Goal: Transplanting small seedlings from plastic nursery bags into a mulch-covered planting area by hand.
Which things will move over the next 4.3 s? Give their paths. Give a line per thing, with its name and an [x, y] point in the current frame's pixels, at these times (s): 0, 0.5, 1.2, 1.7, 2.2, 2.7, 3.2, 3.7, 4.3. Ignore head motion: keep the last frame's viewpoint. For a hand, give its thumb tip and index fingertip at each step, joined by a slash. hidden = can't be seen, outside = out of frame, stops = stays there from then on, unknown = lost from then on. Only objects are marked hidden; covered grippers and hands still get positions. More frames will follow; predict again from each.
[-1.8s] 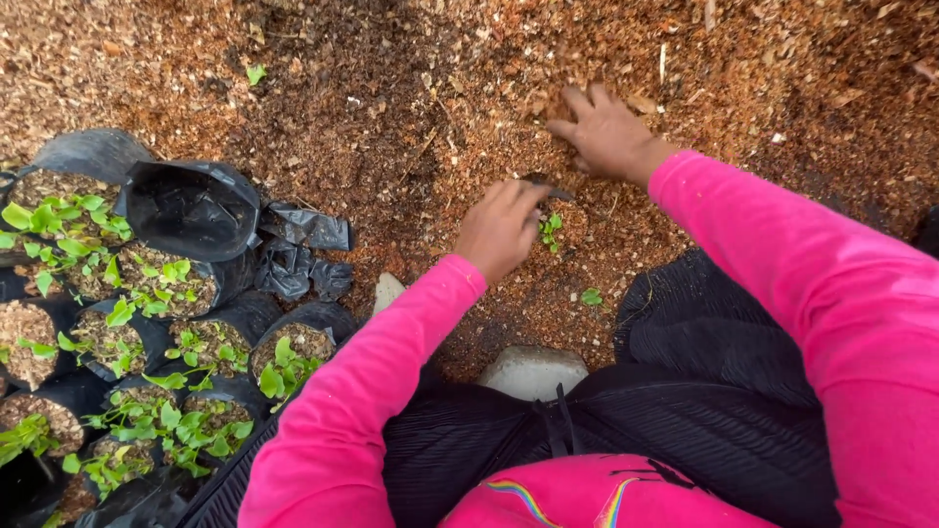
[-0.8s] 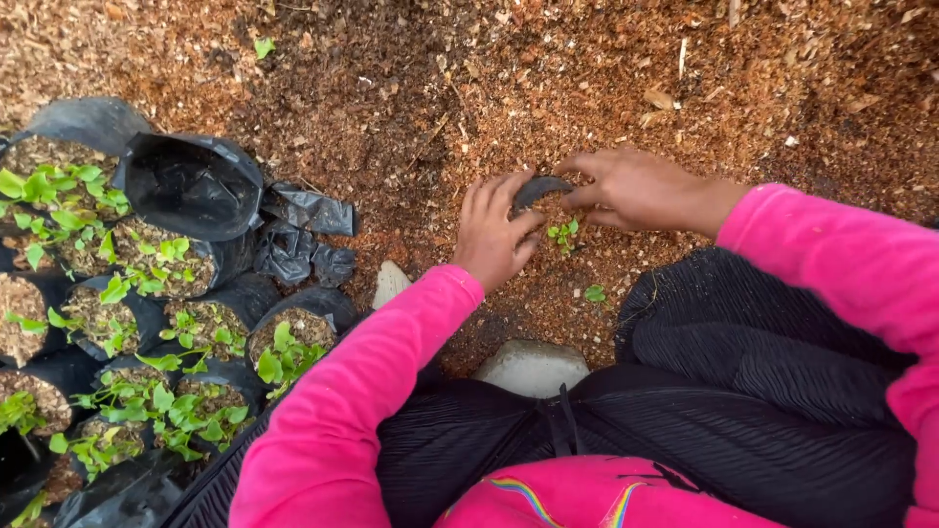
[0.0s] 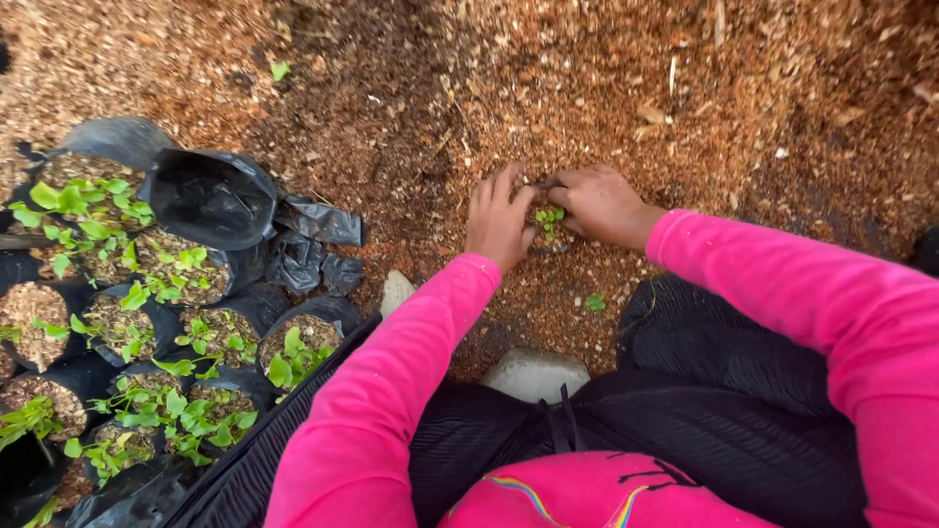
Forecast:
left hand: [533, 227]/[534, 196] [528, 236]/[521, 214] [534, 239]/[520, 211] [543, 256]/[521, 226] [533, 235]/[521, 195] [529, 240]/[505, 199] [504, 225]/[521, 197] [561, 268]/[584, 240] [553, 266]/[541, 201]
right hand: [566, 223]/[554, 197] [586, 231]/[574, 217] [578, 235]/[563, 206] [591, 225]/[557, 209] [577, 234]/[569, 203] [573, 239]/[566, 211] [581, 190]/[556, 144] [563, 198]/[552, 199] [582, 186]/[569, 164]

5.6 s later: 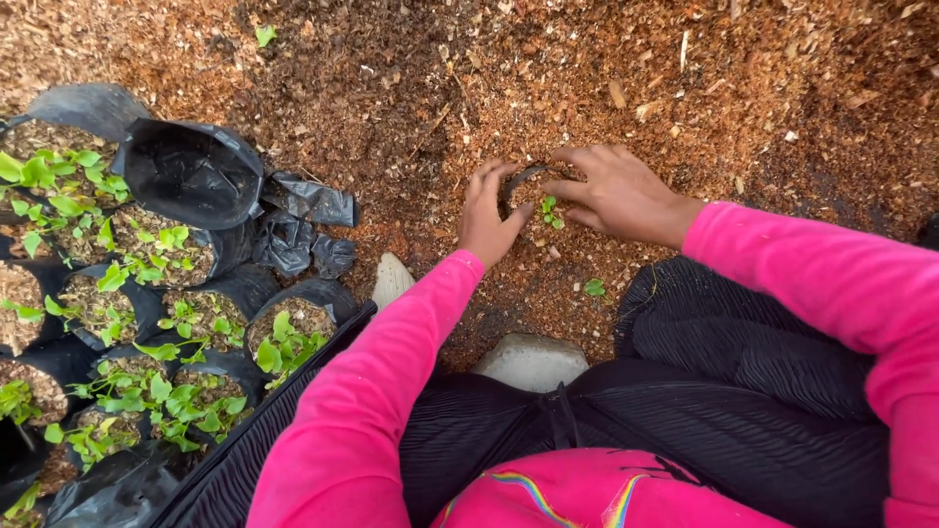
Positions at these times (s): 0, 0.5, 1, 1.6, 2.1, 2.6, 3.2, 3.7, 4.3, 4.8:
black nursery bag with seedling: [540, 202] [544, 208] [544, 205] [539, 206] [541, 206] [543, 209] [667, 165] outside outside outside
left hand: [531, 207]/[517, 173] [540, 231]/[539, 180] [550, 222]/[533, 167] [526, 216]/[520, 181] [527, 197]/[517, 172] [537, 229]/[517, 181] [638, 188]/[598, 166] [754, 139]/[746, 32] [631, 150]/[642, 85] [621, 150]/[632, 83]
right hand: [570, 211]/[549, 189] [583, 223]/[578, 207] [583, 222]/[580, 213] [561, 246]/[555, 235] [573, 203]/[555, 188] [584, 205]/[588, 196] [709, 160]/[719, 175] outside outside outside

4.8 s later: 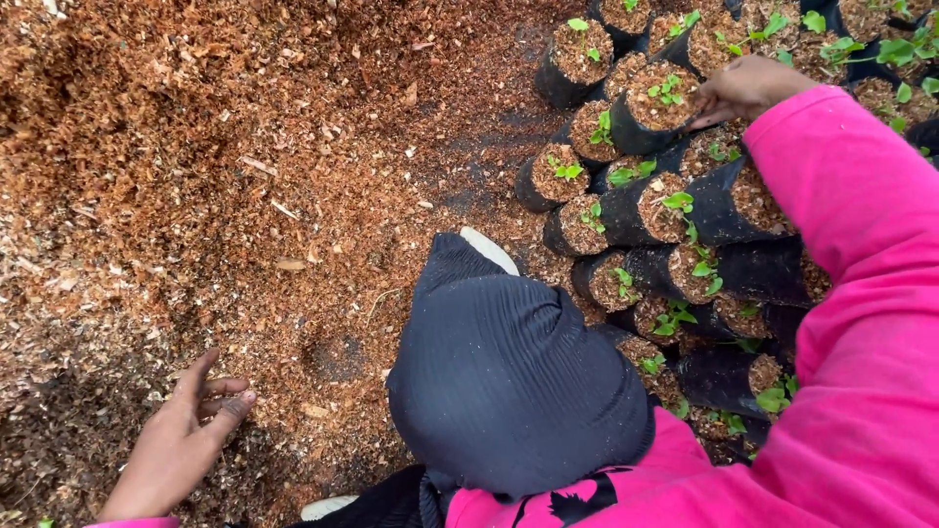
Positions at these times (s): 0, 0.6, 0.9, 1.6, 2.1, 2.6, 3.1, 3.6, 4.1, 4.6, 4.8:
left hand: [247, 399]/[219, 345] [174, 426]/[161, 387] [93, 527]/outside outside outside outside outside outside outside outside outside
right hand: [694, 98]/[693, 109] [657, 77]/[688, 33] unknown

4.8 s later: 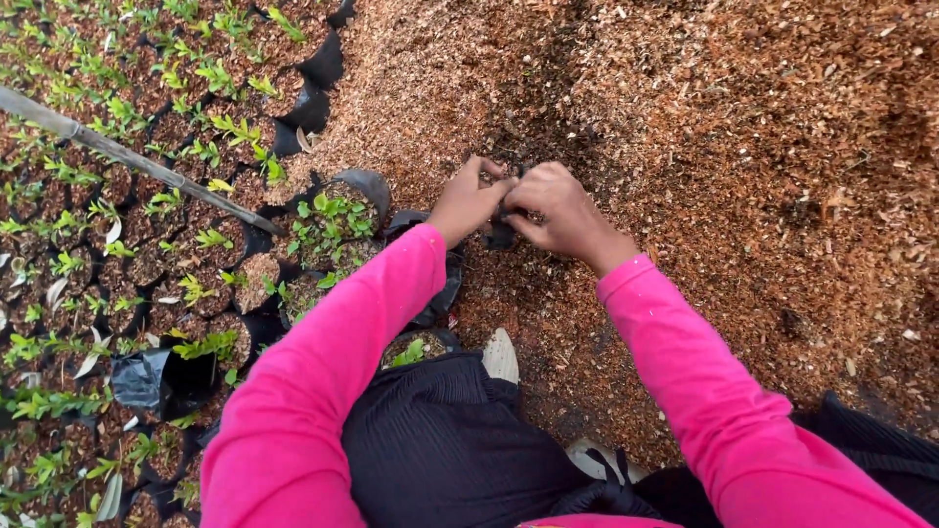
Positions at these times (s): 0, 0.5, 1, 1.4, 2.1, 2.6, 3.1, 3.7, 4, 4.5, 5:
small black plastic nursery bag: [502, 217] [504, 225] [508, 190] [542, 197] [563, 237] [669, 277] [659, 294] [670, 285] [664, 302] [661, 294] [668, 306]
left hand: [510, 187]/[499, 178] [483, 219]/[478, 214] [525, 234]/[531, 210] [557, 240]/[577, 213] [573, 263]/[599, 222] [651, 274]/[663, 240] [650, 302]/[659, 267] [635, 304]/[649, 267] [639, 309]/[647, 281] [640, 313]/[654, 282] [637, 315]/[632, 291]
right hand: [508, 216]/[506, 210] [511, 230]/[498, 216] [501, 237]/[493, 223] [494, 239]/[490, 224] [690, 239]/[667, 222] [733, 203]/[715, 190] [672, 266]/[676, 266] [707, 295]/[710, 249] [705, 293]/[710, 267] [666, 299]/[650, 295] [761, 274]/[750, 249]

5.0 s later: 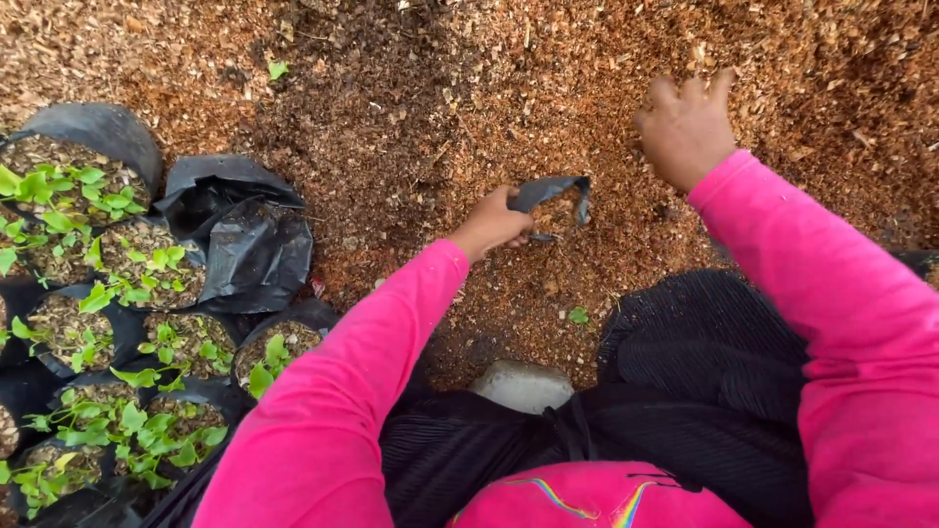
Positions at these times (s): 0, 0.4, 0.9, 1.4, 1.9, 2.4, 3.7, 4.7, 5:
small black plastic nursery bag: [553, 207] [535, 219] [534, 219] [534, 220] [530, 225] [531, 201] [524, 195] stops
left hand: [529, 231]/[516, 201] [535, 239]/[523, 259] [530, 292]/[537, 261] [558, 258]/[569, 240] [511, 239]/[514, 224] [518, 229]/[526, 183] [508, 209]/[499, 187] [501, 219]/[499, 212] [502, 218]/[502, 232]
right hand: [645, 157]/[631, 128] [611, 216]/[587, 188] [602, 205]/[577, 183] [577, 189]/[564, 168] [575, 188]/[563, 163] [551, 217]/[529, 214] [540, 217]/[530, 203] [533, 219]/[532, 213] [537, 218]/[530, 219]

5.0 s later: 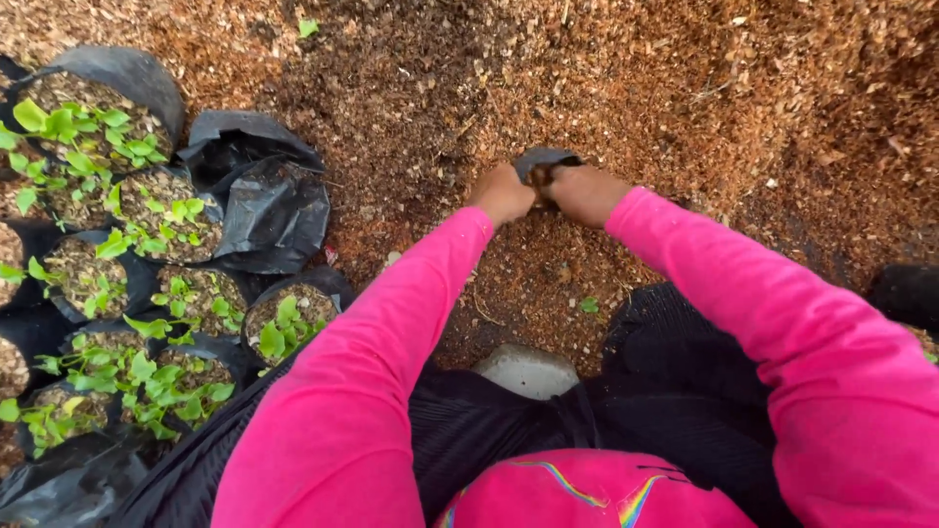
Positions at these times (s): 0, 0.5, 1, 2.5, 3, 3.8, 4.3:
small black plastic nursery bag: [546, 176] [537, 189] [541, 187] [555, 192] [557, 196] [540, 216] hidden
left hand: [526, 202]/[524, 217] [520, 201]/[513, 199] [513, 202]/[508, 198] [516, 189]/[543, 167] [534, 218]/[542, 203] [230, 270]/[205, 252] outside
right hand: [562, 205]/[554, 206] [560, 206]/[540, 198] [552, 206]/[538, 204] [588, 187]/[562, 173] [582, 178]/[565, 169] [541, 226]/[532, 220] unknown

